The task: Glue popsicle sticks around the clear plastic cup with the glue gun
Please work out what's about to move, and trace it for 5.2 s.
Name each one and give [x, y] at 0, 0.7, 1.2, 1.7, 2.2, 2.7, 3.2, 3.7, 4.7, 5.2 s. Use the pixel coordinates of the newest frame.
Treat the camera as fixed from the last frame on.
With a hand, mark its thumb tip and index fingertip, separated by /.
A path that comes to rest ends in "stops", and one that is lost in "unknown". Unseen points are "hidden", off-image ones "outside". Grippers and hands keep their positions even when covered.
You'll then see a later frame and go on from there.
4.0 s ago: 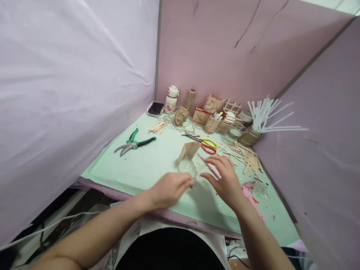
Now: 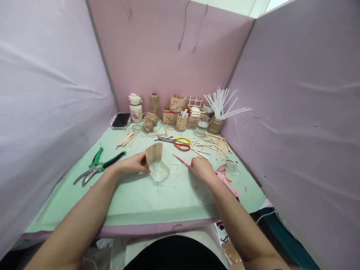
wooden popsicle stick: hidden hidden hidden hidden [178, 177] [174, 183] [172, 188] [173, 190] [169, 189] [168, 192]
pink craft knife: [182, 161] [176, 150] stops
left hand: [150, 172]/[156, 158] [152, 170]/[158, 158] [156, 170]/[160, 158] [142, 145]/[140, 145] [180, 187]/[174, 177] [171, 182]/[171, 182] [171, 189]/[171, 188] [165, 190]/[167, 190] [163, 187]/[162, 186] [162, 189]/[162, 189]
right hand: [189, 167]/[192, 167] [190, 139]/[191, 135] [217, 139]/[218, 137] [213, 139]/[214, 135] [194, 180]/[187, 178] [188, 183]/[184, 179] [184, 185]/[181, 187] [199, 176]/[197, 183] [200, 194]/[199, 191] [185, 191]/[187, 199]

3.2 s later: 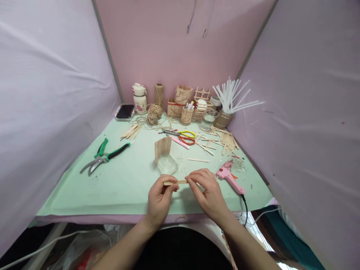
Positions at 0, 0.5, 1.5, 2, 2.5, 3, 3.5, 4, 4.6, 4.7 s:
pink hot glue gun: [227, 175] [227, 175] [227, 175] [227, 175] [227, 175] [225, 175] [249, 169] [178, 187] [176, 193] [176, 192]
wooden popsicle stick: [176, 182] [178, 184] [174, 183] [172, 185] [159, 182] [145, 178] [145, 179] [143, 183] [147, 187] [147, 188]
left hand: [175, 182]/[175, 182] [170, 183]/[171, 183] [167, 180]/[166, 179] [166, 183]/[166, 182] [147, 179]/[152, 178] [137, 179]/[141, 176] [138, 181]/[140, 176] [137, 186]/[139, 181] [140, 192]/[142, 188] [141, 192]/[142, 188]
right hand: [189, 179]/[185, 181] [205, 171]/[203, 178] [205, 189]/[204, 186] [190, 185]/[191, 193] [222, 176]/[226, 173] [224, 178]/[228, 176] [245, 173]/[231, 164] [180, 196]/[178, 187] [179, 201]/[175, 196] [178, 201]/[175, 195]

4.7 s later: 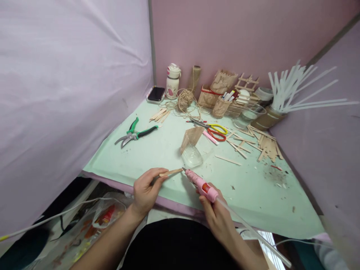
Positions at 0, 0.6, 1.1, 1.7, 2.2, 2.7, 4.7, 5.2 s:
right hand: [201, 195]/[197, 188] [200, 188]/[194, 180] [199, 188]/[193, 189] [198, 187]/[192, 185] [198, 187]/[191, 185] [200, 188]/[194, 193] [197, 188]/[191, 178] [200, 188]/[193, 183]

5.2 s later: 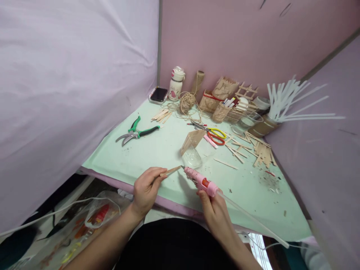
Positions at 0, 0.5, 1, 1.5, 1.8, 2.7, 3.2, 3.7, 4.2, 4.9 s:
pink hot glue gun: [203, 184] [206, 183] [204, 184] [204, 183] [204, 183] [205, 181] [206, 178] stops
left hand: [164, 174]/[167, 171] [167, 180]/[174, 176] [167, 181]/[175, 176] [168, 181]/[176, 176] [168, 180]/[175, 176] [168, 181]/[175, 177] [168, 182]/[174, 178] [168, 181]/[175, 177] [169, 182]/[175, 177] [162, 178]/[166, 176]
right hand: [201, 189]/[194, 185] [207, 184]/[196, 196] [208, 185]/[196, 198] [206, 185]/[196, 198] [206, 184]/[195, 197] [205, 181]/[197, 191] [206, 178]/[198, 188] [204, 177]/[199, 189] [204, 175]/[200, 188] [206, 177]/[201, 190]

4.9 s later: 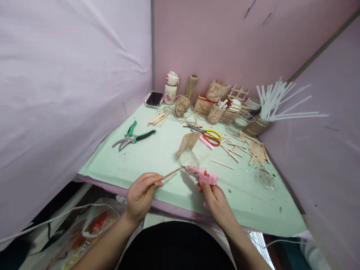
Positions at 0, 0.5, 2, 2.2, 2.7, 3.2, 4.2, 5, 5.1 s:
pink hot glue gun: [203, 176] hidden [252, 193] stops
wooden popsicle stick: [168, 175] [172, 157] [184, 148] [183, 148] hidden hidden hidden hidden hidden
left hand: [159, 181]/[163, 178] [167, 156]/[170, 153] [184, 150]/[186, 136] [182, 150]/[185, 136] [177, 149]/[186, 148] [180, 150]/[182, 152] [184, 149]/[184, 150] [187, 144]/[188, 145] [188, 143]/[188, 142]

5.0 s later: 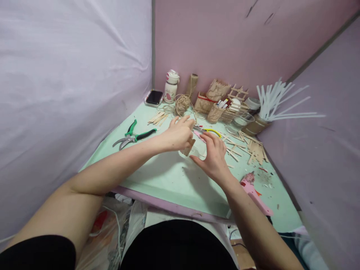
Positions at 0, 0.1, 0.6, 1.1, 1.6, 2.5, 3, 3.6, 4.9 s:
clear plastic cup with popsicle stick wall: [192, 148] [193, 146] [196, 145] [200, 149] [202, 151] [201, 150] [201, 150] [200, 151] [195, 155]
left hand: [189, 144]/[189, 144] [190, 143]/[189, 142] [196, 134]/[192, 136] [200, 141]/[198, 138] [202, 143]/[199, 135] [199, 141]/[194, 133] [199, 142]/[195, 135] [196, 147]/[193, 148] [195, 153]/[191, 156]
right hand: [193, 153]/[199, 136] [194, 153]/[202, 133] [208, 153]/[217, 134] [212, 154]/[217, 139] [212, 156]/[217, 142] [215, 156]/[211, 156] [214, 158]/[211, 159] [217, 156]/[213, 153] [200, 150]/[199, 153]

